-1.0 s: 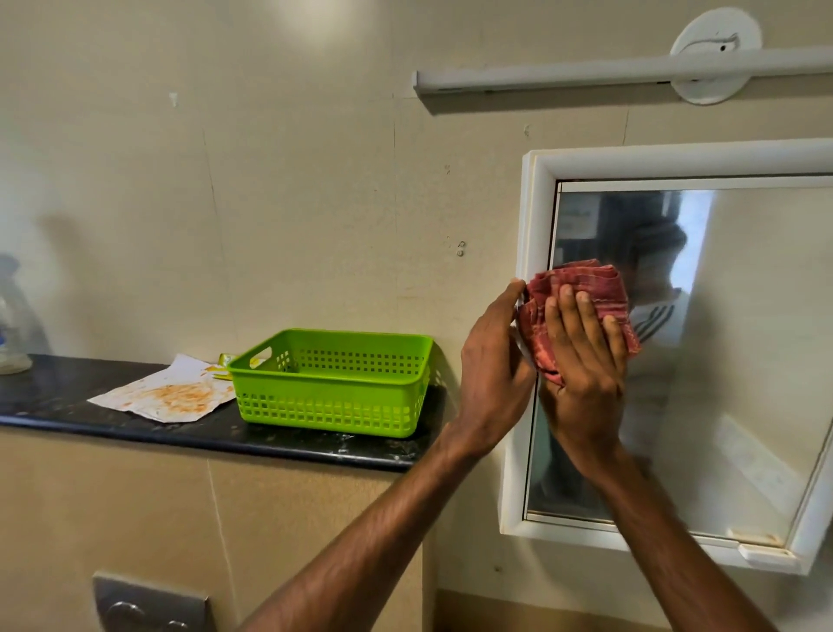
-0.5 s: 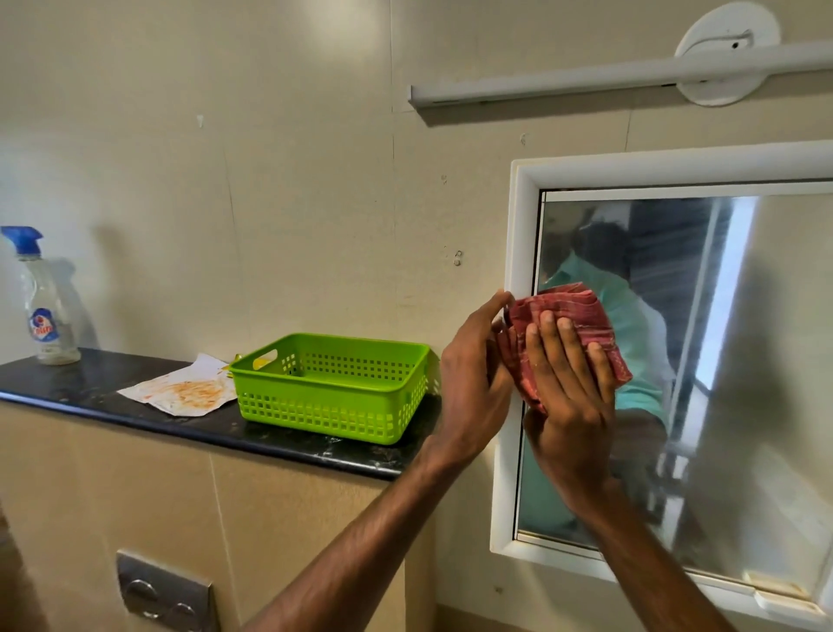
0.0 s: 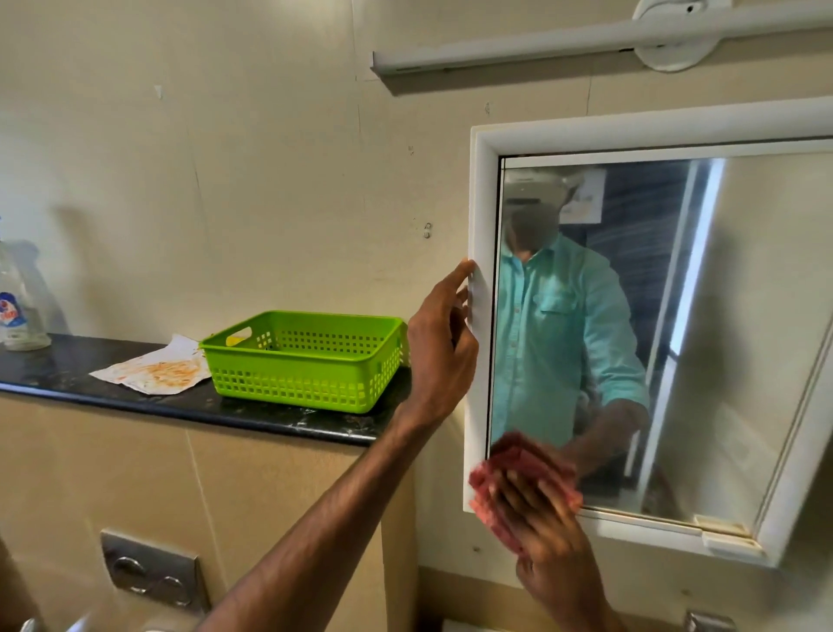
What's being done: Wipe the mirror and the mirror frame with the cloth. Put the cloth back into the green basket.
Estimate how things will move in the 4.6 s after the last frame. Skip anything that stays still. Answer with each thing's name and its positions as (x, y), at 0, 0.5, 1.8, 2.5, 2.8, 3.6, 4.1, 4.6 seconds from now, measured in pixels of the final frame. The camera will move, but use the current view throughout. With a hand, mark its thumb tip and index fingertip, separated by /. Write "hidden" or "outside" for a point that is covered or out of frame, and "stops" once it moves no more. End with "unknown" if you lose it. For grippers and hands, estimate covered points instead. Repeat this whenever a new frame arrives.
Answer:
red cloth: (521, 495) (534, 396) (613, 290) (648, 524) (698, 348) (723, 533) (486, 431) (320, 304)
left hand: (454, 329)/(466, 265) (463, 322)/(467, 266) (551, 338)/(534, 266) (567, 355)/(550, 275) (588, 346)/(555, 278) (576, 401)/(579, 312) (462, 357)/(478, 339) (279, 297)/(283, 284)
right hand: (533, 536)/(497, 485) (533, 430)/(516, 380) (602, 333)/(618, 260) (628, 565)/(658, 496) (661, 382)/(719, 318) (683, 576)/(734, 520) (478, 443)/(473, 400) (329, 315)/(326, 290)

